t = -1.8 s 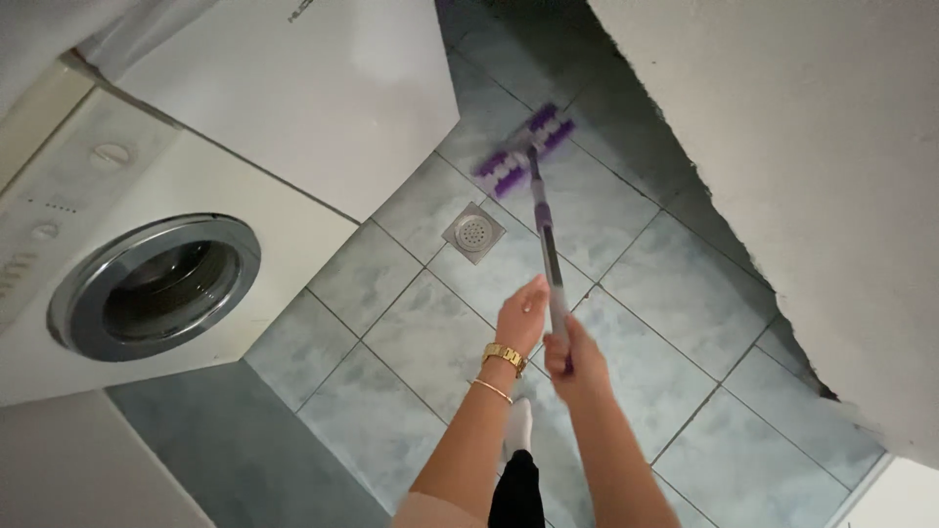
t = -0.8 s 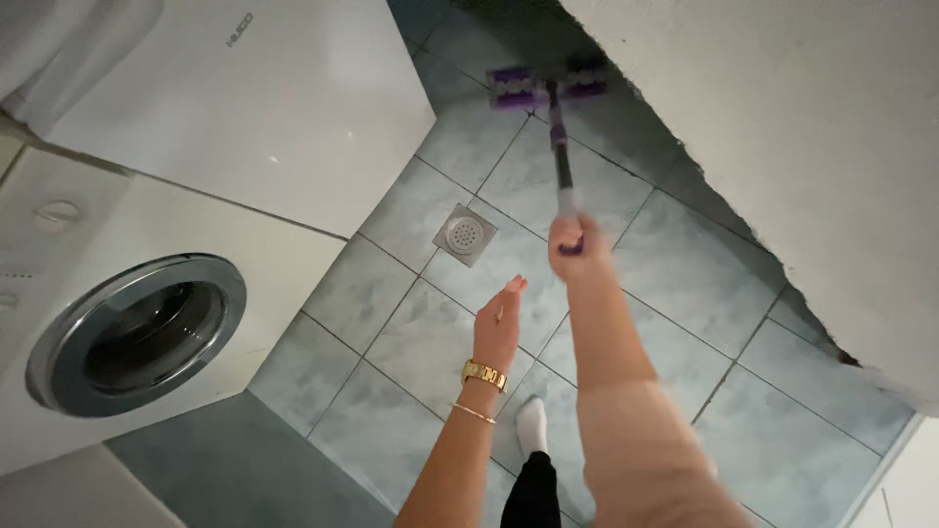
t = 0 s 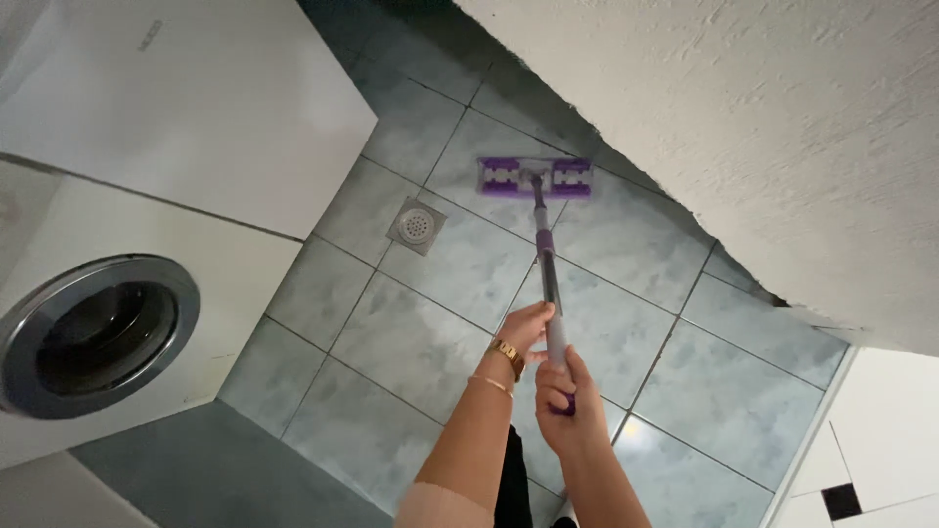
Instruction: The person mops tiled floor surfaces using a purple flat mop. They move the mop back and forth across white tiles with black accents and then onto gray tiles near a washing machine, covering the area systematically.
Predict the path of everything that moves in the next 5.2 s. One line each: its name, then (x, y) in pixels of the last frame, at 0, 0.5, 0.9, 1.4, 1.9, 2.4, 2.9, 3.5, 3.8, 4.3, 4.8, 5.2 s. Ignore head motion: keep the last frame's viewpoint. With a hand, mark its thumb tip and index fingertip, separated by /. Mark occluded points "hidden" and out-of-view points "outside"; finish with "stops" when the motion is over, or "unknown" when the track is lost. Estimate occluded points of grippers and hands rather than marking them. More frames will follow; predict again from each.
purple flat mop: (544, 239) (560, 131) (570, 163) (573, 305) (529, 360) (456, 264) (425, 241) (503, 389) (541, 450) (447, 466) (321, 470) (343, 502)
left hand: (552, 303)/(560, 310) (580, 220)/(574, 223) (597, 246)/(579, 257) (598, 345)/(591, 345) (563, 395)/(566, 397) (496, 369)/(496, 359) (450, 351)/(454, 342) (531, 397)/(520, 387) (594, 451)/(579, 450) (535, 474)/(514, 462) (414, 483)/(407, 471) (440, 522)/(428, 501)
right hand: (570, 347)/(558, 357) (586, 215)/(585, 231) (600, 249)/(598, 263) (626, 414)/(619, 427) (614, 466)/(604, 477) (526, 323)/(526, 339) (489, 296)/(489, 315) (616, 444)/(625, 470) outside (559, 513)/outside (403, 498)/(417, 513) (435, 522)/outside

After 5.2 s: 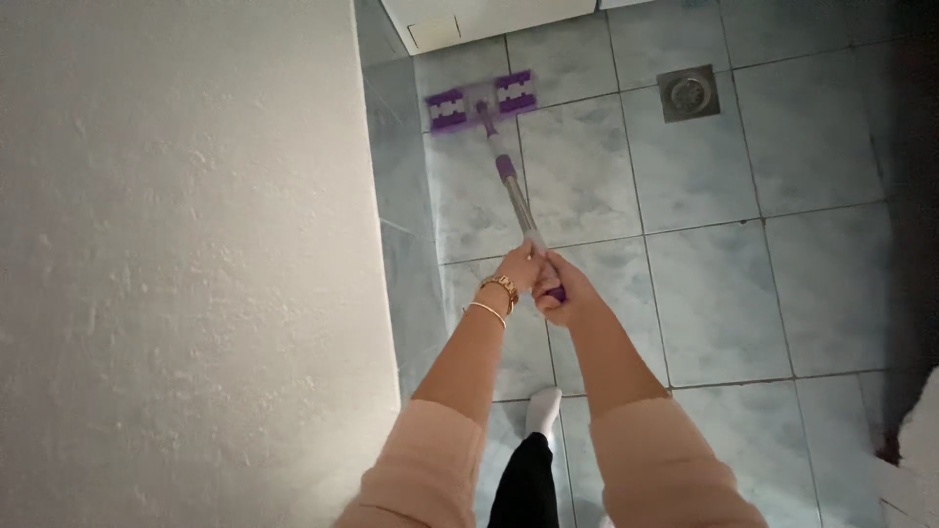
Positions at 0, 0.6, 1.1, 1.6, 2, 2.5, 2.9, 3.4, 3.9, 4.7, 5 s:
purple flat mop: (505, 167) (523, 319) (544, 447) (534, 472) (517, 471) (534, 519) outside outside outside outside outside
left hand: (545, 256)/(535, 243) (581, 394)/(565, 366) (614, 520)/(594, 502) outside/(547, 506) outside outside outside outside outside outside outside
right hand: (544, 251)/(546, 269) (578, 406)/(578, 423) outside outside outside outside outside outside outside outside outside

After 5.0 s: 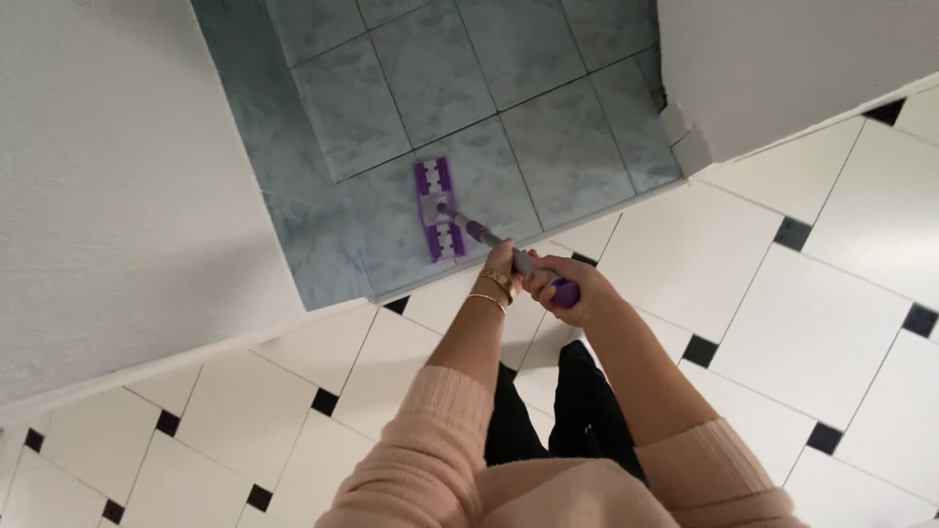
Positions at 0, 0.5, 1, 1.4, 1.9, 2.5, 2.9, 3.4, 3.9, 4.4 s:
purple flat mop: (475, 230) (598, 186) (639, 168) (616, 160) (513, 133) (427, 58) (433, 85) (501, 188) (527, 202) (525, 45)
left hand: (513, 240)/(520, 253) (636, 201)/(641, 213) (667, 184)/(671, 198) (649, 160)/(652, 181) (563, 159)/(531, 158) (474, 98)/(470, 109) (481, 136)/(474, 136) (552, 245)/(541, 242) (559, 287)/(546, 270) (522, 135)/(525, 130)
right hand: (533, 262)/(530, 256) (684, 219)/(678, 213) (703, 201)/(700, 196) (680, 172)/(686, 173) (566, 154)/(566, 156) (467, 97)/(468, 95) (480, 142)/(476, 138) (545, 251)/(543, 253) (559, 295)/(558, 300) (546, 117)/(542, 126)

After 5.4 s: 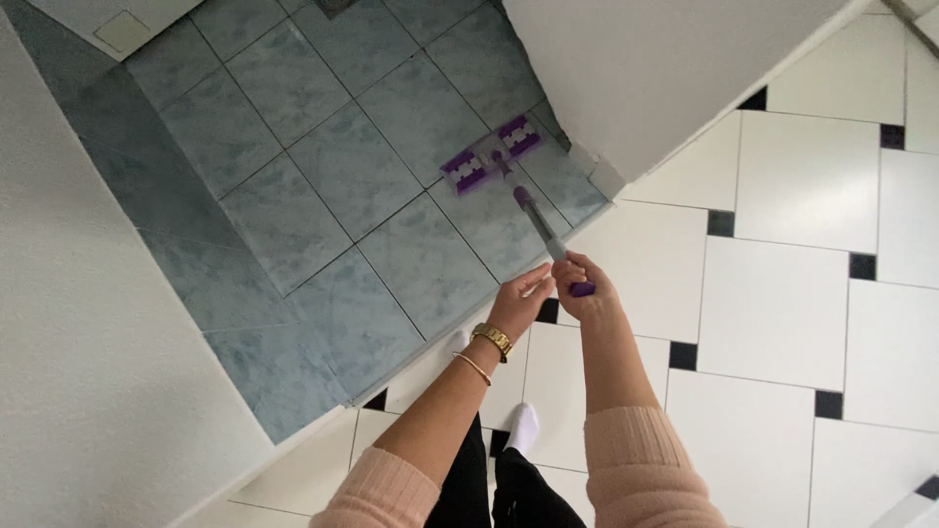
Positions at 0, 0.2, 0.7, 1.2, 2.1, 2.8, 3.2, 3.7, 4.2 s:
purple flat mop: (522, 197) (550, 231) (586, 286) (569, 279) (484, 366) (357, 464) (301, 516) outside outside
left hand: (555, 279)/(550, 263) (606, 337)/(593, 302) (633, 401)/(617, 355) (647, 389)/(625, 365) (494, 498)/(474, 504) outside outside outside outside
right hand: (567, 253)/(573, 262) (594, 281)/(599, 291) (611, 328)/(618, 341) (570, 303)/(564, 300) (482, 374)/(481, 384) (396, 460)/(405, 452) (333, 500)/(344, 491) outside/(303, 513) outside

